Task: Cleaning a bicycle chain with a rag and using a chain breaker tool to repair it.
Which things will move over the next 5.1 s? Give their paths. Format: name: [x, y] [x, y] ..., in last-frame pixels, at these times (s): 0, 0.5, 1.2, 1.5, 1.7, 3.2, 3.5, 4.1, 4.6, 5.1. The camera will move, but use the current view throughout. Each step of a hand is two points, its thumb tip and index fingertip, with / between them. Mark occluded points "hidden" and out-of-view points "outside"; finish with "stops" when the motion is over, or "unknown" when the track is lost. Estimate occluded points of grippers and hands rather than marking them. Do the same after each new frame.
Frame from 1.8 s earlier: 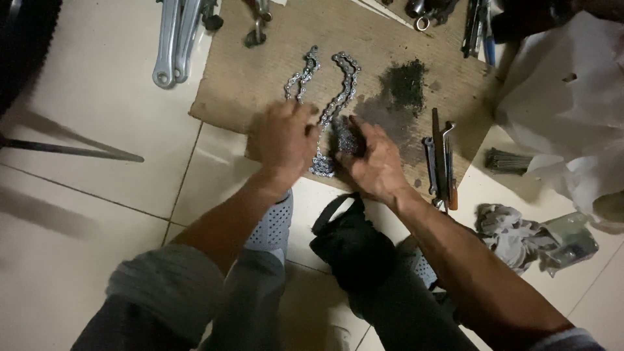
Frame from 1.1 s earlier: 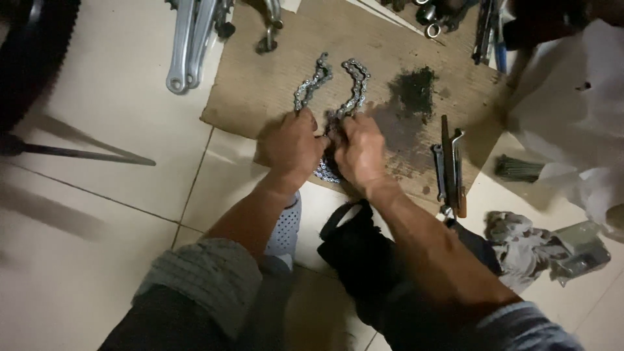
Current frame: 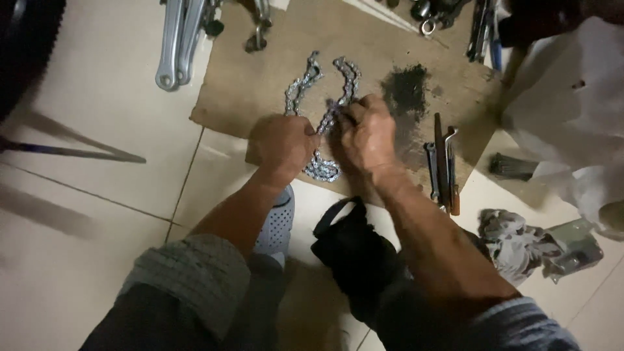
bicycle chain: [324, 125] [324, 126] [324, 130] [322, 129] [320, 131] [318, 142] [316, 142] [319, 140] [318, 141] [324, 142]
steel wool scrubber: [344, 115] [336, 120] [341, 118] [340, 124] [337, 130] [395, 191] [404, 200] stops
black rag: [354, 247] [354, 247] [354, 247] [354, 247] [354, 247] [354, 247] [342, 248] [338, 251] [338, 239] [342, 242]
left hand: [321, 138]/[312, 133] [322, 140]/[311, 135] [323, 141]/[310, 140] [323, 140]/[309, 136] [321, 144]/[310, 142] [311, 140]/[296, 134] [307, 131]/[282, 122] [301, 130]/[291, 128] [304, 138]/[297, 131] [325, 132]/[311, 130]
right hand: [344, 127]/[345, 124] [341, 136]/[341, 130] [347, 135]/[346, 132] [350, 138]/[352, 138] [342, 141]/[344, 138] [393, 212]/[393, 198] [353, 278]/[350, 231] [356, 242]/[357, 232] [353, 235]/[357, 215] [367, 247]/[370, 234]

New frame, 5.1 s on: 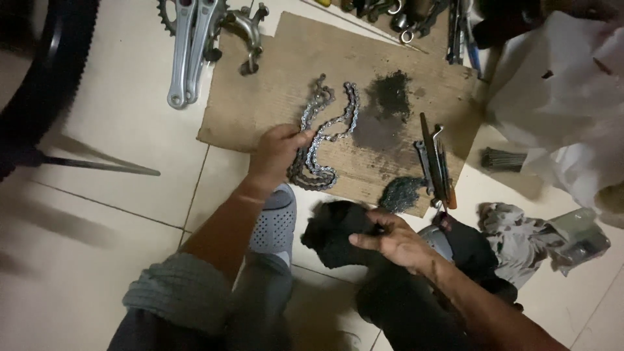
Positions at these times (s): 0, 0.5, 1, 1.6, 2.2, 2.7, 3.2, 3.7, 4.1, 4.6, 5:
bicycle chain: [316, 141] [328, 118] [309, 94] hidden hidden outside hidden hidden hidden hidden hidden
black rag: [339, 234] [346, 182] [339, 180] hidden hidden hidden hidden hidden hidden hidden hidden
left hand: [315, 130]/[304, 132] [326, 134]/[311, 123] [299, 107]/[291, 88] unknown
right hand: [363, 237]/[366, 226] [355, 169]/[349, 155] [343, 194]/[335, 161] unknown

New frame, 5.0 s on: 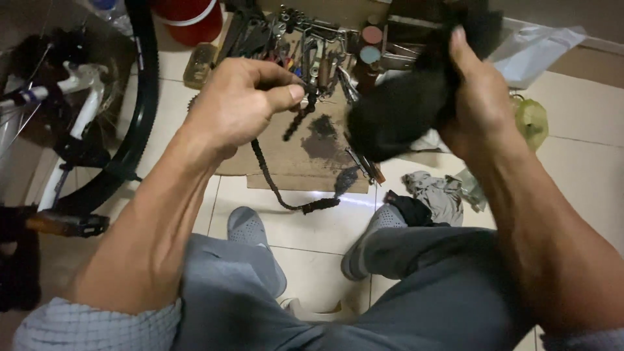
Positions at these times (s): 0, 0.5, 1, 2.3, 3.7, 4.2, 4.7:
bicycle chain: [263, 171] [295, 168] [267, 154] [303, 175] [312, 168] [305, 182] [308, 174]
black rag: [414, 93] [361, 75] [399, 113] [360, 101] [392, 116] [379, 116] [385, 123]
left hand: [303, 95]/[306, 91] [339, 94]/[349, 86] [275, 51]/[272, 38] [346, 75]/[351, 68] [342, 73]/[344, 66] [365, 84]/[367, 72] [366, 87]/[360, 80]
right hand: [458, 29]/[434, 39] [318, 123]/[337, 87] [380, 134]/[385, 103] [356, 56]/[363, 54] [417, 48]/[388, 69] [371, 76]/[378, 57] [386, 75]/[373, 65]

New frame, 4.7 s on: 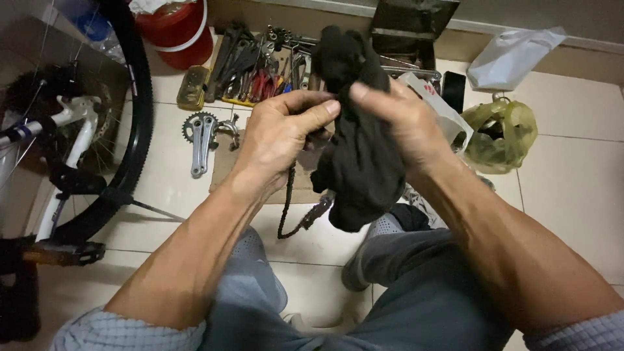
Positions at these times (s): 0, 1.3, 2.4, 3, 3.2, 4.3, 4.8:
bicycle chain: [290, 190] [293, 183] [284, 181] [302, 176] [301, 226] [365, 50] [330, 79]
black rag: [359, 137] [351, 149] [403, 152] [359, 175] [343, 157] [355, 158] [333, 178]
left hand: [338, 104]/[333, 97] [323, 138]/[325, 125] [321, 121]/[325, 118] [328, 79]/[324, 73] [335, 52]/[335, 48] outside outside
right hand: [355, 92]/[344, 83] [344, 127]/[334, 100] [379, 130]/[381, 115] [337, 120]/[325, 100] [338, 108]/[332, 74] [349, 122]/[382, 64] [320, 156]/[333, 139]

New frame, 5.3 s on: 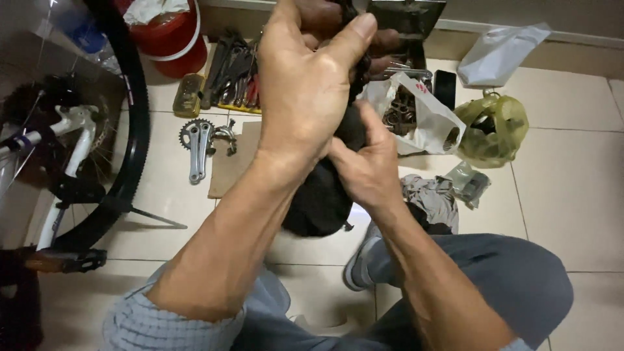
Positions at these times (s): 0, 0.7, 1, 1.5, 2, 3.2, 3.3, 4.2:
bicycle chain: [359, 73] [320, 95] [322, 120] [377, 90] [342, 208] [351, 219] [351, 220] [296, 157]
black rag: [322, 185] [337, 195] [348, 161] [388, 167] [378, 150] [392, 144] [404, 152] [375, 155]
left hand: [363, 21]/[340, 20] outside [345, 36]/[333, 25] [372, 110]/[375, 85] [350, 128]/[369, 130] [367, 109]/[372, 93] [374, 104]/[379, 90] [278, 124]/[284, 126]
right hand: [321, 138]/[336, 121] [322, 174]/[330, 147] [364, 127]/[354, 108] [407, 80]/[383, 76] [385, 116]/[388, 99] [381, 86]/[390, 58] [392, 78]/[403, 58] [365, 148]/[364, 134]

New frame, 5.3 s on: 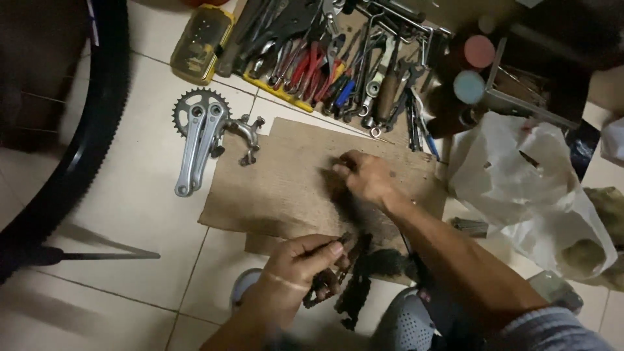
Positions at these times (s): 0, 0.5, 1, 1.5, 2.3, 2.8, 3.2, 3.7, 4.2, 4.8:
bicycle chain: [346, 278] [342, 251] [334, 242] [347, 313] outside outside outside outside outside outside
metal pliers: [333, 59] [330, 63] [327, 56] [406, 137] hidden hidden hidden hidden hidden hidden
left hand: [339, 247]/[350, 249] [327, 231]/[339, 240] [319, 232]/[334, 234] [338, 242]/[357, 235] unknown
right hand: [336, 165]/[341, 161] [328, 80]/[340, 82] [330, 75]/[335, 78] [424, 140]/[419, 144] unknown

